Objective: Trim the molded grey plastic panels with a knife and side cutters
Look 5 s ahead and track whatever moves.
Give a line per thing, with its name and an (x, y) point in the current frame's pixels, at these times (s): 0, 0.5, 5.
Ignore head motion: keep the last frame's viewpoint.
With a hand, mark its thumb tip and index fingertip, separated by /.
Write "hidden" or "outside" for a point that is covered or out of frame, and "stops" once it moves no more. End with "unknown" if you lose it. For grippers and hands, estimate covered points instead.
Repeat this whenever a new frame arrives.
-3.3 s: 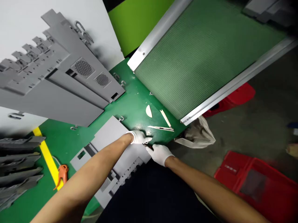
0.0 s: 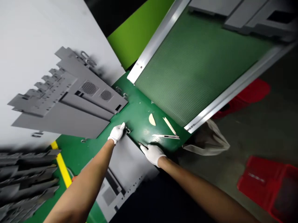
grey molded plastic panel: (122, 173) (113, 169) hidden
red and black side cutters: (141, 145) (130, 137) outside
left hand: (125, 123)/(126, 130) (123, 124)/(124, 130) outside
right hand: (142, 145)/(146, 151) (129, 138)/(135, 144) unknown

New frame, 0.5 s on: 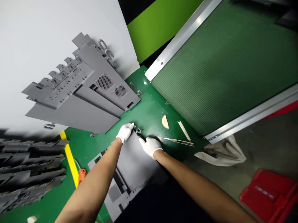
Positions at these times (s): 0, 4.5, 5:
red and black side cutters: (140, 137) outside outside
left hand: (135, 123)/(135, 128) (2, 186)/(6, 202) (9, 181)/(13, 197)

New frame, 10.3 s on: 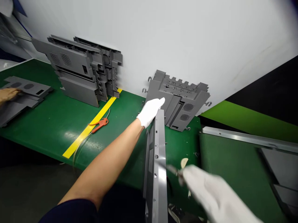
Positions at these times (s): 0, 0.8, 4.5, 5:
grey molded plastic panel: (157, 166) (157, 160) hidden hidden
grey molded plastic panel: (177, 103) (177, 103) (171, 97) (153, 120)
slim metal utility knife: (171, 169) (163, 114) hidden hidden
left hand: (166, 98)/(157, 108) (163, 95)/(161, 108) (194, 92)/(184, 88) unknown
right hand: (181, 161)/(188, 180) (163, 114)/(175, 121) unknown

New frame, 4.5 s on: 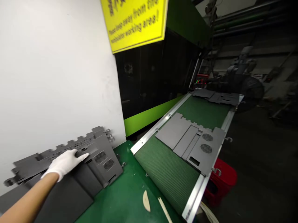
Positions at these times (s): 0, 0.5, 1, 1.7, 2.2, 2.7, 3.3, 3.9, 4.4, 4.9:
grey molded plastic panel: (65, 183) outside outside outside outside outside outside outside outside outside

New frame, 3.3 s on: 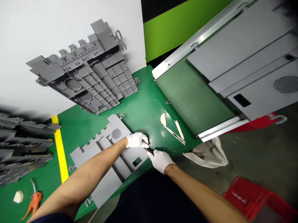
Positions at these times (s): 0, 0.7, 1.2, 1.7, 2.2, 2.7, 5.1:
grey molded plastic panel: (108, 160) (112, 155) (112, 155) (107, 163) (104, 162) hidden hidden
red and black side cutters: (150, 151) (163, 153) (165, 150) (131, 133) (129, 128) (129, 128) (163, 150)
grey plastic hook tab: (146, 144) (160, 141) hidden hidden hidden hidden hidden
left hand: (150, 147)/(147, 146) (167, 143)/(161, 145) (141, 112)/(136, 113) (122, 116)/(120, 123) (125, 117)/(123, 122) unknown
right hand: (149, 153)/(155, 157) (162, 154)/(163, 162) (167, 152)/(165, 162) (131, 134)/(136, 141) (127, 129)/(133, 135) (128, 129)/(134, 135) (166, 153)/(169, 161)

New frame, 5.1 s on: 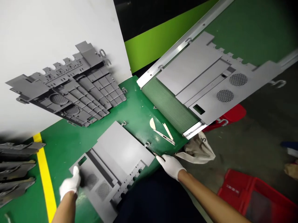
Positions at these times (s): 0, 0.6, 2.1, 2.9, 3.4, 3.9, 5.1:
grey molded plastic panel: hidden (114, 169) (124, 161) (114, 168) (115, 165) (114, 166) (125, 157)
red and black side cutters: (155, 154) (151, 149) (166, 152) (133, 135) (133, 134) (133, 133) (153, 145)
right hand: (158, 157)/(162, 163) (151, 151)/(156, 156) (166, 153)/(165, 164) (133, 136)/(137, 143) unknown

